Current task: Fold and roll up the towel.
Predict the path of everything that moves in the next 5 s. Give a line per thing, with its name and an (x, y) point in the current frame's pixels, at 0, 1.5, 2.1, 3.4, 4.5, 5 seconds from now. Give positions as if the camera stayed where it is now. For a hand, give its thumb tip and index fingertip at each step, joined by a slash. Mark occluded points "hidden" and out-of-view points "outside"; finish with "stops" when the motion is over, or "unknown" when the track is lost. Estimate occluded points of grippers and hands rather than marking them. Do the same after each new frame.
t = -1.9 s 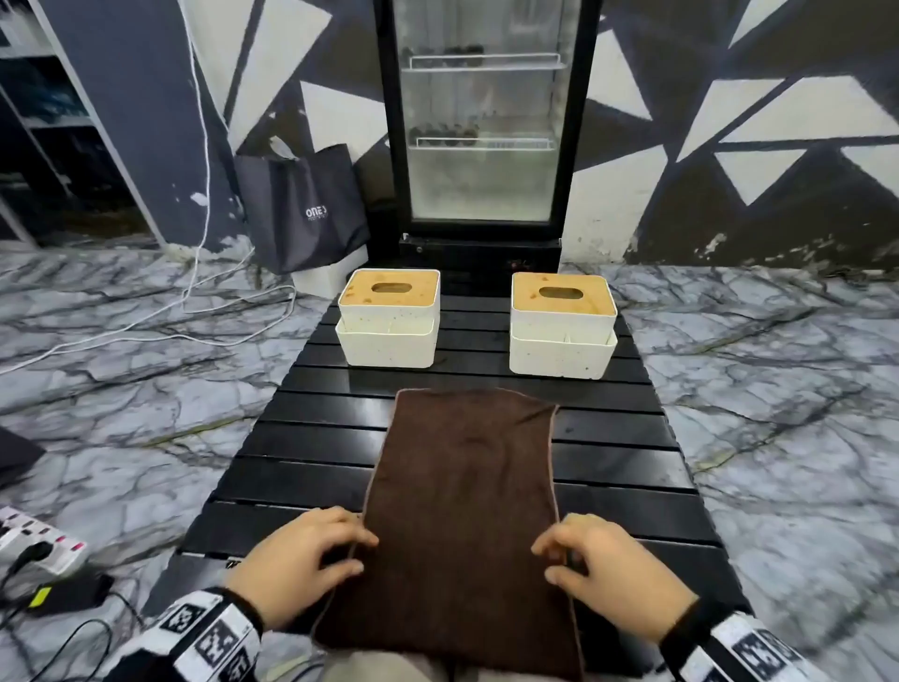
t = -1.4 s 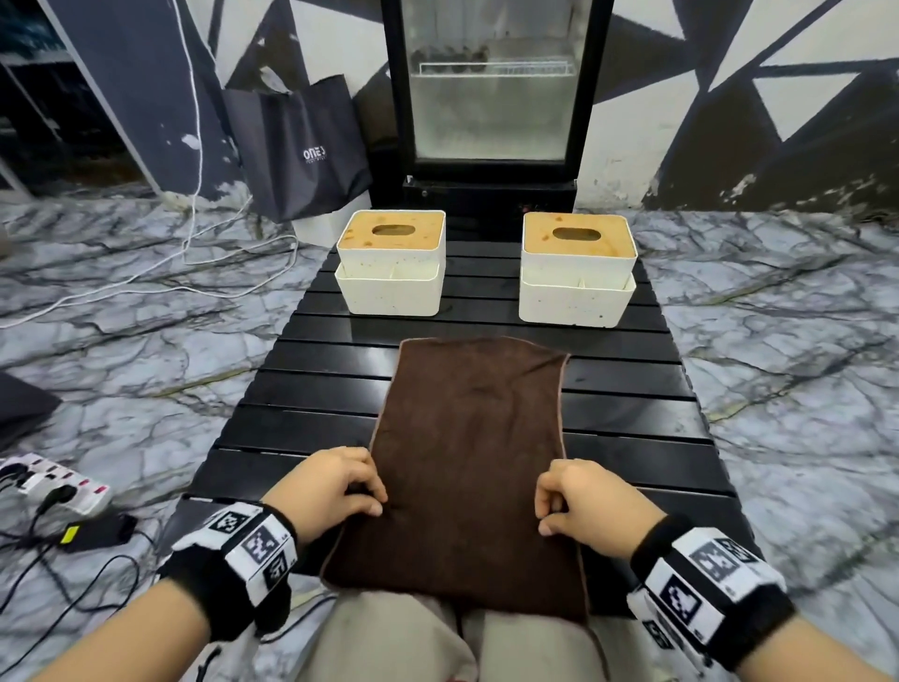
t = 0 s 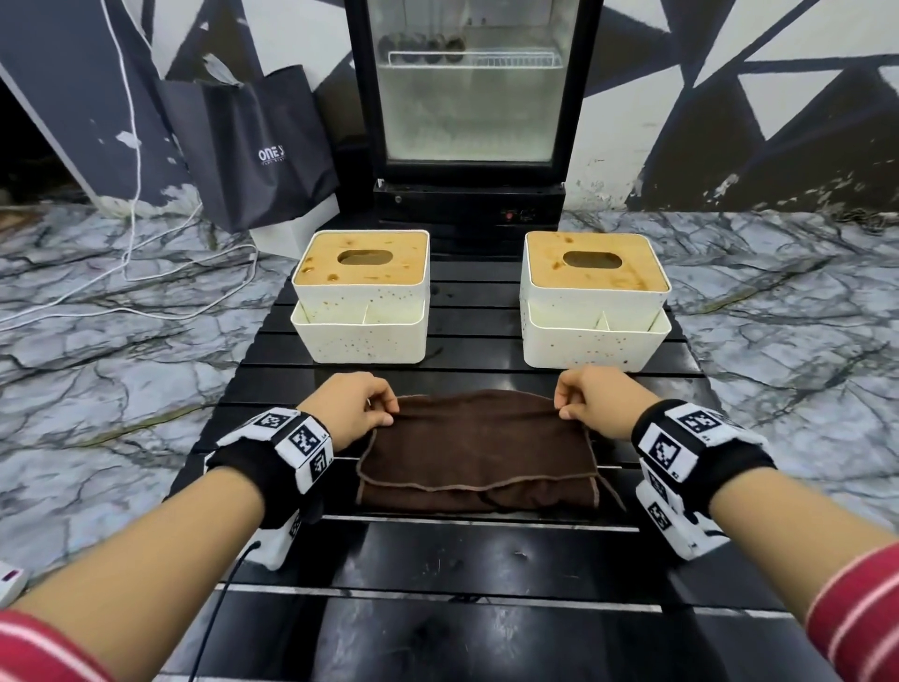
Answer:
brown towel: (478, 450) (490, 576) (487, 535) (480, 541) (443, 533) (439, 533)
left hand: (390, 417)/(394, 412) (345, 619)/(353, 605) (366, 499)/(374, 487) (369, 577)/(387, 528) (367, 576)/(388, 523) (368, 571)/(384, 530)
right hand: (564, 411)/(562, 409) (648, 649)/(650, 667) (621, 508)/(613, 509) (612, 580)/(592, 550) (527, 549)/(523, 484) (537, 601)/(553, 510)

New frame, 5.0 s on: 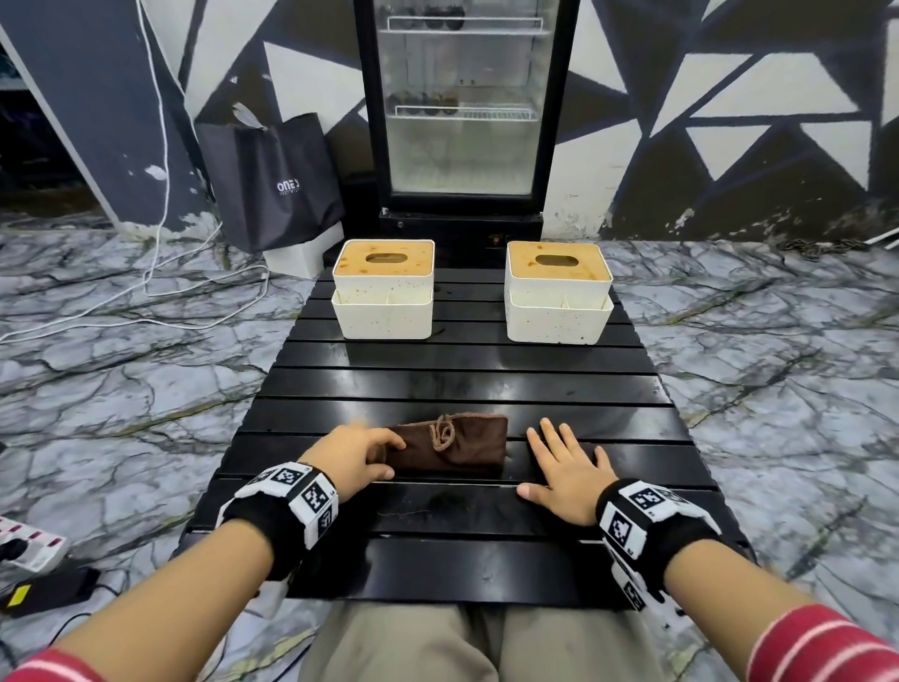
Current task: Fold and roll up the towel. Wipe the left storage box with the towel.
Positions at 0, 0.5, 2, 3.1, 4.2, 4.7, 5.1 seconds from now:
brown towel: (447, 443) (494, 438) (462, 441) (540, 480) (583, 484) stops
left hand: (396, 467)/(406, 443) (485, 446)/(506, 420) (431, 478)/(421, 411) (515, 505)/(502, 434) (480, 450)/(478, 392) (355, 324)/(343, 274) (354, 307)/(346, 267)
right hand: (517, 485)/(528, 430) (519, 487)/(531, 432) (465, 464)/(433, 434) (539, 504)/(520, 450) (513, 432)/(502, 394) (434, 314)/(431, 281) (412, 307)/(416, 266)

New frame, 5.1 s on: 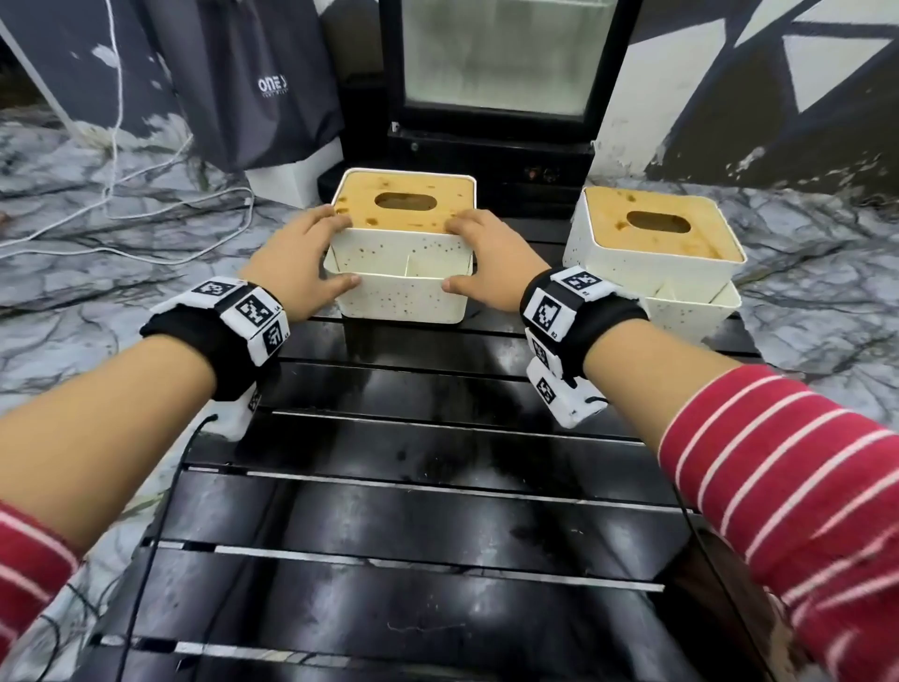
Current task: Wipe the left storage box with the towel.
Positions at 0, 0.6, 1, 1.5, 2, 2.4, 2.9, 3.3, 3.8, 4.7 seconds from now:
brown towel: (716, 605) (716, 605) (716, 605) (716, 605) (716, 605) (716, 605) (716, 605) (703, 611) (721, 596) (742, 556)
white storage box with wooden lid: (402, 245) (416, 278) (455, 363) (524, 498) (551, 565) (559, 571) (555, 550) (552, 538) (572, 542) (614, 509)
left hand: (357, 278)/(345, 215) (367, 318)/(357, 253) (391, 412)/(384, 335) (438, 551)/(431, 453) (457, 623)/(450, 509) (488, 618)/(454, 513) (683, 583)/(612, 445) (696, 544)/(638, 431) (716, 532)/(656, 418) (701, 523)/(590, 325)
right hand: (442, 285)/(449, 221) (466, 322)/(466, 254) (513, 422)/(510, 338) (593, 570)/(586, 462) (628, 646)/(624, 523) (631, 644)/(622, 518) (718, 613)/(713, 507) (682, 646)/(657, 542) (713, 617)/(671, 537) (729, 552)/(711, 462)

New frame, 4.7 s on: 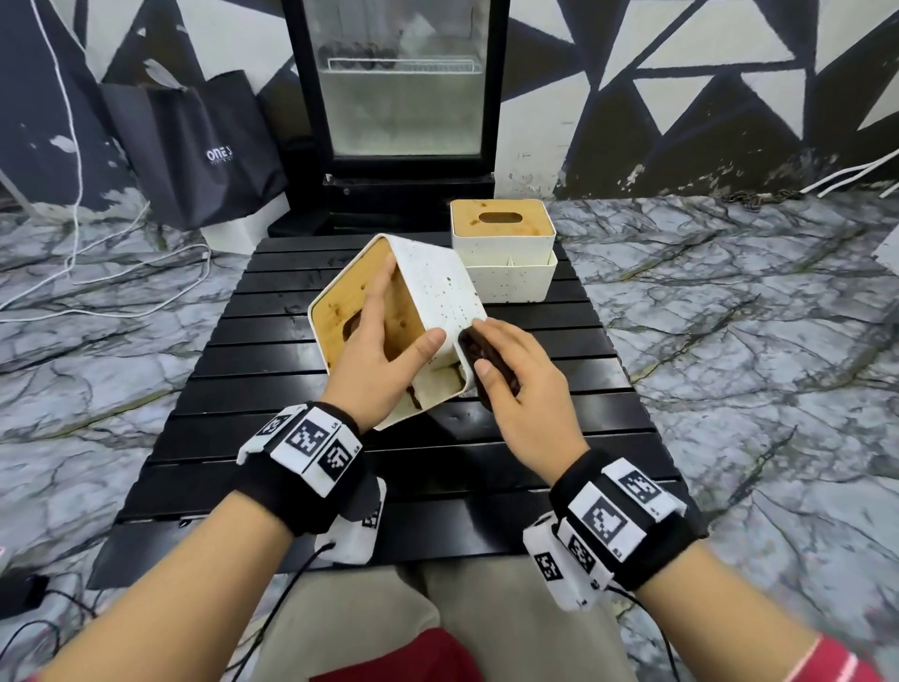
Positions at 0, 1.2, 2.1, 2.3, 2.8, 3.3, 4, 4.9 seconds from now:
brown towel: (486, 360) (455, 333) (465, 357) (455, 338) (460, 313) (462, 290) (444, 278) (427, 327)
left hand: (443, 331)/(390, 251) (439, 343)/(401, 254) (429, 320)/(391, 237) (424, 322)/(385, 241) (425, 330)/(388, 245) (425, 337)/(392, 243) (441, 338)/(408, 244) (430, 330)/(384, 244)
right hand: (483, 361)/(474, 321) (454, 341)/(438, 299) (469, 361)/(453, 317) (460, 345)/(443, 305) (464, 319)/(450, 281) (466, 291)/(453, 251) (448, 278)/(434, 235) (437, 322)/(415, 285)

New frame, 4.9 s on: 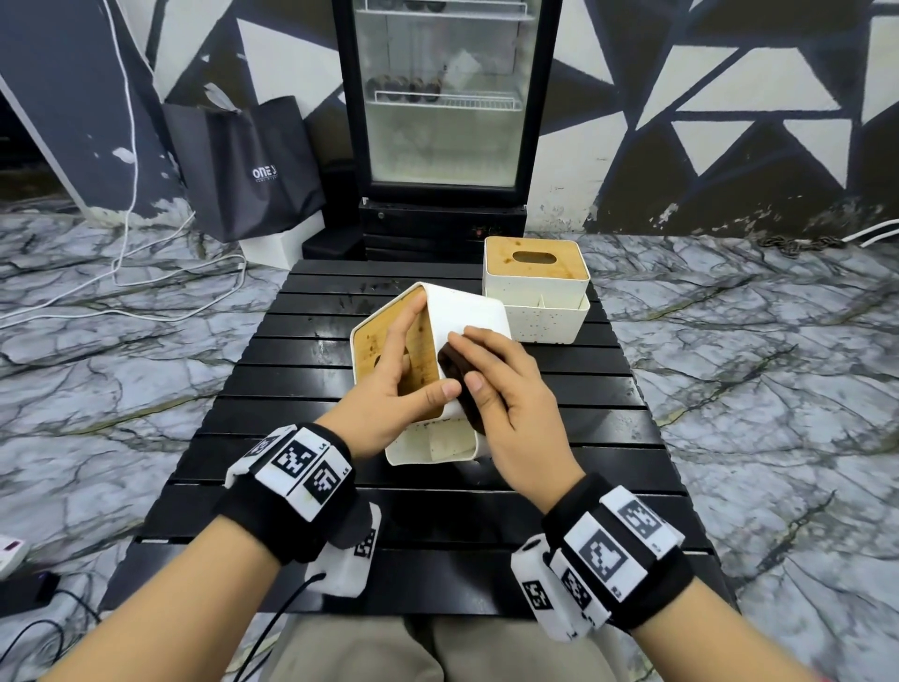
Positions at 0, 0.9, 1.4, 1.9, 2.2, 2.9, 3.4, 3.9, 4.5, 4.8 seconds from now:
brown towel: (461, 380) (470, 333) (477, 329) (491, 385) (479, 394) (474, 382) (448, 331) (459, 309) (502, 335) (527, 348)
white storage box with wooden lid: (430, 371) (435, 373) (434, 371) (429, 374) (427, 371) (434, 371) (432, 372) (440, 374) (450, 390) (447, 382)
left hand: (463, 380)/(423, 290) (458, 388)/(425, 290) (455, 381)/(418, 286) (447, 382)/(409, 289) (448, 373)/(408, 286) (450, 377)/(423, 293) (471, 387)/(437, 286) (466, 392)/(438, 290) (439, 393)/(411, 288) (445, 408)/(443, 316)
right hand: (470, 372)/(451, 334) (479, 320)/(461, 286) (485, 313)/(469, 283) (503, 373)/(486, 339) (492, 388)/(475, 352) (486, 372)/(471, 335) (460, 320)/(445, 284) (466, 293)/(450, 263) (506, 314)/(489, 283) (527, 325)/(512, 294)

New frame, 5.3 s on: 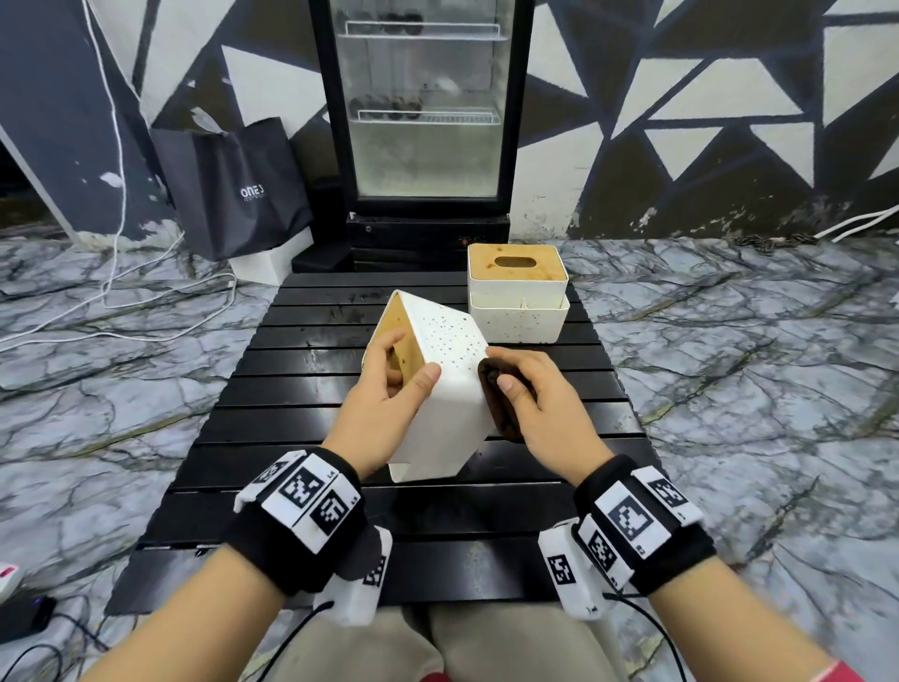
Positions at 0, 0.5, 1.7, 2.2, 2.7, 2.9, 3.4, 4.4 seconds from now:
brown towel: (501, 397) (508, 411) (471, 398) (476, 413) (473, 407) (481, 413) (456, 418) (466, 421)
left hand: (437, 362)/(419, 329) (440, 399)/(426, 346) (445, 410)/(430, 352) (437, 417)/(409, 353) (435, 417)/(403, 316) (439, 417)/(402, 316) (442, 412)/(411, 312) (432, 393)/(405, 314)
right hand: (502, 375)/(485, 347) (507, 391)/(493, 361) (471, 387)/(457, 358) (481, 400)/(462, 369) (474, 393)/(457, 365) (482, 400)/(466, 370) (460, 402)/(444, 371) (472, 414)/(457, 374)

